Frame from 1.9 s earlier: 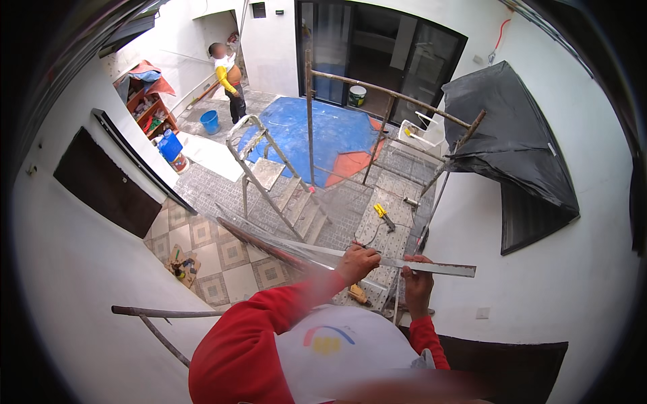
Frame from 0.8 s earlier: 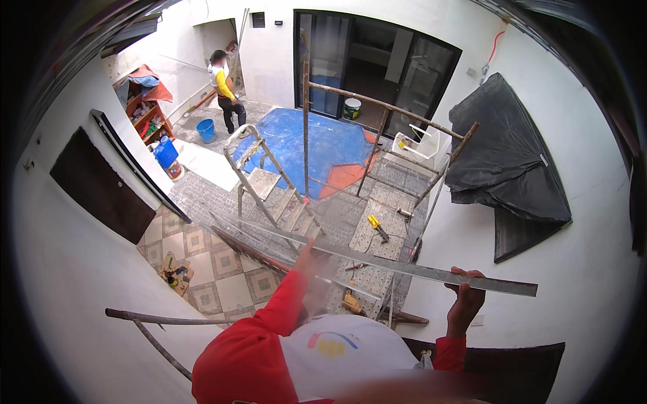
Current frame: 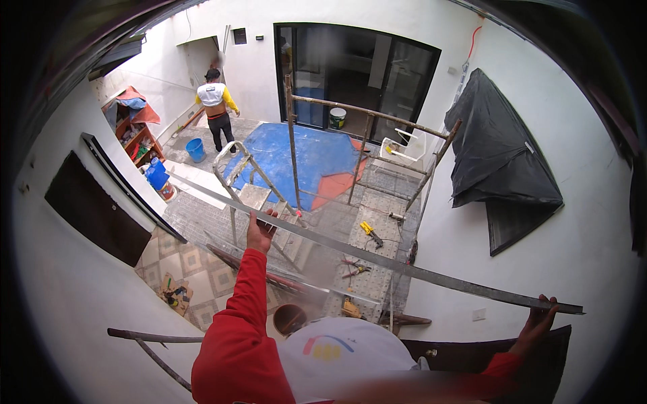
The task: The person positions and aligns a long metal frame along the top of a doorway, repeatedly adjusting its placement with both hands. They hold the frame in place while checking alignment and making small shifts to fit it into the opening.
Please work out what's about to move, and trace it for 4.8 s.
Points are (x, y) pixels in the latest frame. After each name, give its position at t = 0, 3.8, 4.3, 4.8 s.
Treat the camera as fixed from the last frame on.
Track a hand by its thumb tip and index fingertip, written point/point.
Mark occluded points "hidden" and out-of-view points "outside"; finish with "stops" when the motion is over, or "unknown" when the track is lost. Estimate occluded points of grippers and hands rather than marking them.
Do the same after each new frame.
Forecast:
long silver metal angle strip: (318, 238) outside outside outside
left hand: (248, 210)/(265, 209) outside outside outside
right hand: (559, 309)/(553, 298) (611, 135)/(610, 132) (607, 125)/(602, 121) (602, 126)/(600, 121)

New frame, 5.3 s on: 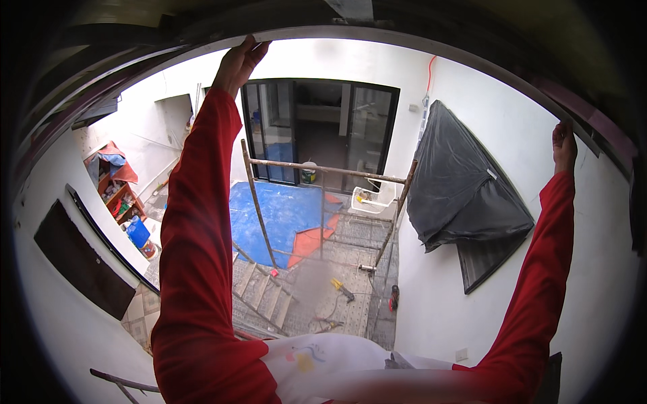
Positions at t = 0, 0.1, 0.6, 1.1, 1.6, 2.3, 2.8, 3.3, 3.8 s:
left hand: (250, 36)/(258, 33) (250, 35)/(257, 33) (250, 37)/(255, 33) (247, 38)/(250, 36) (247, 35)/(252, 31) (234, 36)/(242, 35) (249, 30)/(253, 37) (245, 28)/(250, 34) (240, 30)/(245, 37)
right hand: (568, 123)/(562, 119) (567, 122)/(562, 119) (562, 119)/(557, 112) (564, 120)/(560, 113) (567, 120)/(563, 113) (568, 119)/(565, 116) (559, 113)/(561, 108) (555, 113)/(563, 107) (565, 112)/(563, 108)

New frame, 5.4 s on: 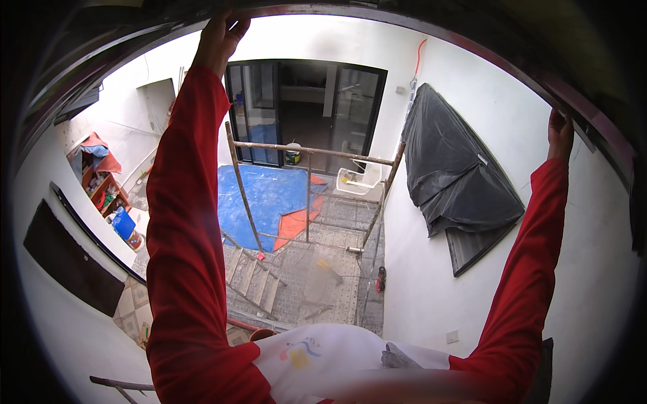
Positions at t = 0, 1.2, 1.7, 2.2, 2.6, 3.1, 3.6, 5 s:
long silver metal angle strip: (283, 10) outside (287, 0) outside outside (299, 0) outside outside
left hand: (227, 6)/(234, 8) outside (240, 3)/(247, 4) (246, 6)/(254, 5) (246, 6)/(252, 3) (241, 5)/(250, 0) (235, 6)/(245, 4) (222, 9)/(237, 7)
right hand: (567, 111)/(563, 103) (569, 104)/(562, 100) (564, 104)/(556, 98) (560, 108)/(555, 103) (563, 110)/(553, 103) (442, 186)/(434, 184) (401, 359)/(398, 362) (502, 393)/(513, 371)

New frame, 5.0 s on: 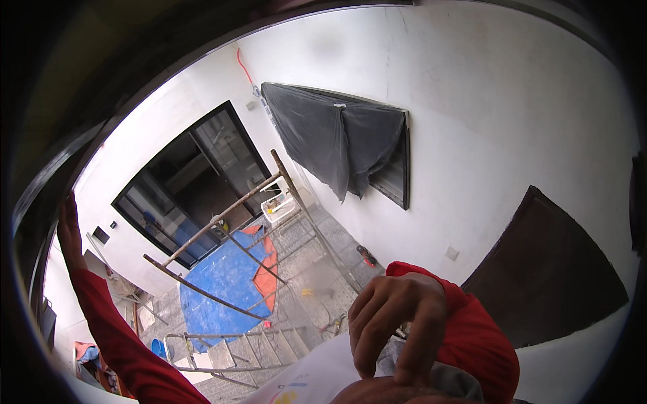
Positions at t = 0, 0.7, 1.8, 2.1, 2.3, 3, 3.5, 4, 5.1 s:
long silver metal angle strip: (101, 136) (96, 142) (81, 167) (77, 173) (75, 176) (74, 180) (77, 175) hidden (79, 171)
left hand: (60, 206)/(67, 192) (62, 204)/(68, 193) (63, 198)/(68, 188) (63, 199)/(69, 189) (68, 202)/(77, 196) (76, 188)/(67, 182) stops
right hand: (428, 390)/(392, 383) (394, 398)/(362, 395) (122, 122)/(115, 116) (123, 121)/(123, 118) (122, 123)/(124, 119) (125, 118)/(127, 111) (127, 115)/(122, 105) (125, 116)/(117, 107) (129, 117)/(125, 110)

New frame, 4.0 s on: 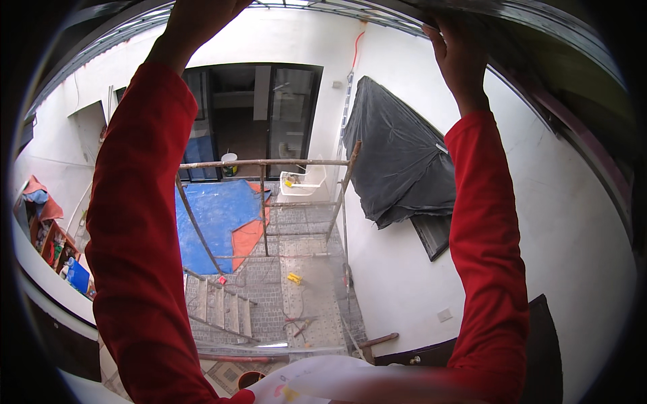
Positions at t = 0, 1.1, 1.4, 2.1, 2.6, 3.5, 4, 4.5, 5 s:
long silver metal angle strip: hidden outside outside outside outside outside outside outside (169, 3)
left hand: outside outside (257, 6)/outside (258, 0)/outside outside outside outside stops
right hand: (428, 27)/(432, 13) (424, 30)/(432, 23) (421, 38)/(429, 31) (425, 35)/(435, 31) (426, 31)/(435, 27) (368, 373)/(341, 372) (401, 376)/(397, 385) (338, 351)/(333, 344) (334, 346)/(330, 341)

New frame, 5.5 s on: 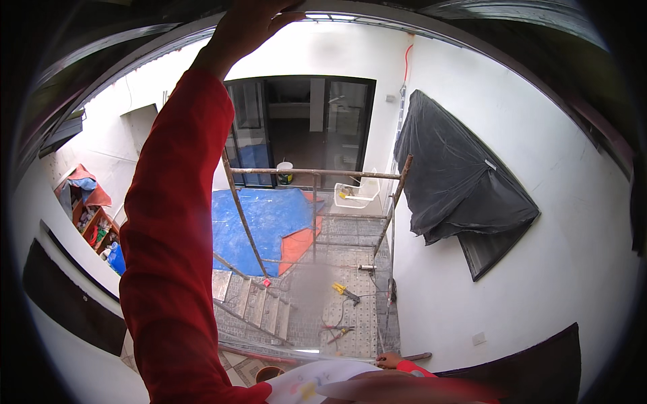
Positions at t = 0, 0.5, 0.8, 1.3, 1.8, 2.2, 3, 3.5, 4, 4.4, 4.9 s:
long silver metal angle strip: (318, 6) (343, 8) (344, 8) (346, 8) (350, 9) (349, 9) (346, 9) stops
left hand: (301, 16)/outside (294, 18)/outside (296, 17)/outside (296, 18)/outside (296, 19)/(297, 0) (295, 19)/(296, 0) (295, 19)/outside (294, 19)/(297, 1) (289, 14)/(290, 2) (295, 11)/outside (294, 11)/outside
right hand: (375, 363)/(375, 360) (375, 369)/(376, 366) (376, 367)/(377, 366) (376, 368)/(376, 367) (376, 368)/(376, 367) (377, 367)/(377, 366) (377, 366)/(377, 366) (378, 365)/(377, 365) (409, 244)/(406, 234) (484, 64)/(494, 41) (486, 48)/(488, 36)

